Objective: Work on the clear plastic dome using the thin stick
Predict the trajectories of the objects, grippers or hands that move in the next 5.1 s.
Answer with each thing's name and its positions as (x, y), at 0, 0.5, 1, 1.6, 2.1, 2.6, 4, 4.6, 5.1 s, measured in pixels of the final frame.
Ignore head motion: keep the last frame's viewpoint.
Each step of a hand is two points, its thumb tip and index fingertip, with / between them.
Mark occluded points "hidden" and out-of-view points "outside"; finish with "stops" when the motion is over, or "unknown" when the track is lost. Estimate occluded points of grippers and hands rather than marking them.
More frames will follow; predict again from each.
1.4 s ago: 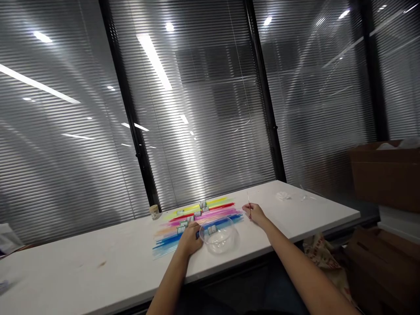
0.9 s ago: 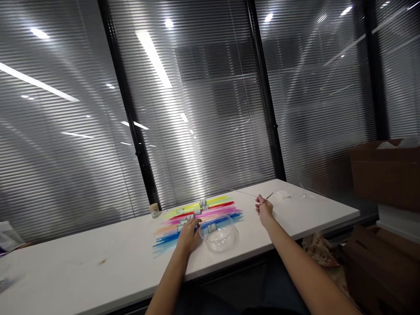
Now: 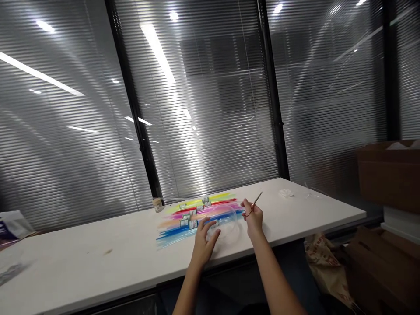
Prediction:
small scissors: (253, 205) (241, 212) (236, 216) (238, 216) (233, 213) (239, 209) (231, 220) (232, 223) (230, 225)
clear plastic dome bowl: (226, 232) (221, 229) (218, 225) stops
long translucent straw: (213, 216) (190, 228) (172, 240) (172, 244) stops
left hand: (218, 230)/(217, 224) (214, 226)/(206, 212) (200, 220)/(197, 231) (199, 220)/(199, 230) stops
right hand: (243, 199)/(241, 205) (231, 211)/(230, 215) (227, 213)/(229, 221) (227, 218)/(230, 217) (229, 222)/(232, 217) (233, 214)/(236, 212) (226, 228)/(234, 227) (226, 224)/(232, 234) (224, 226)/(230, 236)

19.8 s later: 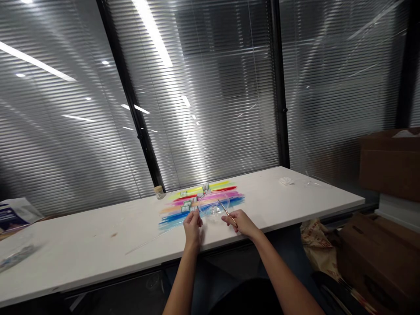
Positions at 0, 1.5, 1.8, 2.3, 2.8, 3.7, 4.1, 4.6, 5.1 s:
small scissors: (228, 214) (229, 213) (229, 215) (230, 208) (232, 204) (228, 213) stops
right hand: (221, 217)/(230, 226) (222, 217)/(230, 224) (224, 228)/(228, 225) (227, 216)/(224, 211) (228, 210)/(234, 214) (223, 216)/(233, 232) stops

